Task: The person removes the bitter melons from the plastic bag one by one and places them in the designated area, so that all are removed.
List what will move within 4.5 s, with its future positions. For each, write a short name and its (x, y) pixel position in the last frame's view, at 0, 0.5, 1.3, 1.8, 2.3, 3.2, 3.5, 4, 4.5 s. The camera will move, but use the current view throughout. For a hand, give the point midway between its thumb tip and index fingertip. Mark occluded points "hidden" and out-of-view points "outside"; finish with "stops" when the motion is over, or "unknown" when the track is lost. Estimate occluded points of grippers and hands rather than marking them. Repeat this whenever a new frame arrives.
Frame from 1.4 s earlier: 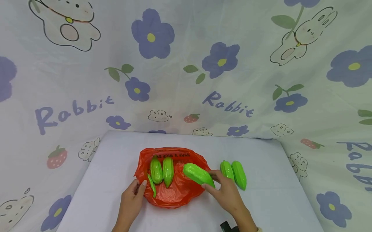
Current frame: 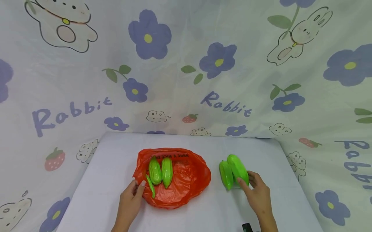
green bitter melon: (238, 169) (248, 170) (251, 171) (250, 172) stops
right hand: (238, 176) (248, 176) (251, 179) stops

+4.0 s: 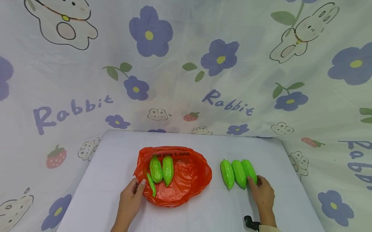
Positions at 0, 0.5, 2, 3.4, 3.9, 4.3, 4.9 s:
right hand: (250, 179) (250, 178) (251, 174) (202, 166) (183, 166) (175, 167) (166, 170)

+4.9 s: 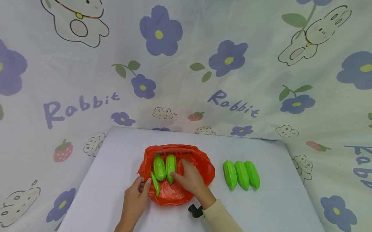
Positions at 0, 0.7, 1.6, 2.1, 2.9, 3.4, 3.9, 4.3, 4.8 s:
green bitter melon: (171, 168) (171, 167) (171, 164) (171, 164) (174, 166) (183, 166) (195, 170) (205, 171) (221, 171)
right hand: (170, 168) (163, 174) (168, 173) (169, 172) (172, 171) (181, 172) (194, 177) (203, 179) (219, 179)

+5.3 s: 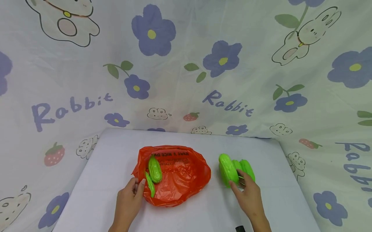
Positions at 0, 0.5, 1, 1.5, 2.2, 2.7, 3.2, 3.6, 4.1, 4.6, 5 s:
green bitter melon: (228, 169) (240, 169) (247, 168) (255, 169) (261, 170) (260, 172) (258, 172) stops
right hand: (228, 177) (240, 177) (247, 177) (255, 177) (262, 179) (261, 181) (258, 180) (258, 181) (259, 181) (260, 180) (259, 177)

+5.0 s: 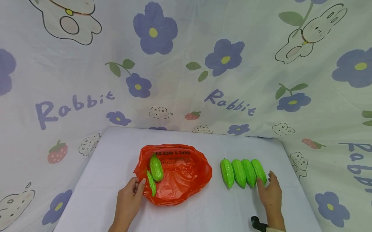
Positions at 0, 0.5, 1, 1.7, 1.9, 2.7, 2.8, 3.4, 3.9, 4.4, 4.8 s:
right hand: (261, 177) (242, 167) (219, 162) (177, 166) (167, 166) (153, 169) (153, 170) (151, 176) (154, 175) stops

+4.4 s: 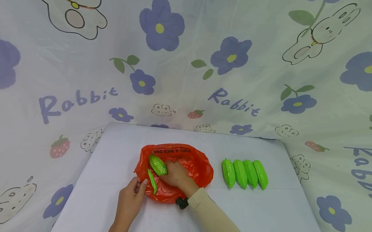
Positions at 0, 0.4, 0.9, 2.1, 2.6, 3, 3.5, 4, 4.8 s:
green bitter melon: (158, 165) (159, 165) (163, 163) (203, 162) (221, 164) (219, 169) (217, 173) stops
left hand: (139, 184) (138, 185) (137, 183) (131, 176) stops
right hand: (155, 173) (155, 173) (161, 171) (200, 172) (218, 174) (215, 180) (213, 183) (214, 183) (216, 182)

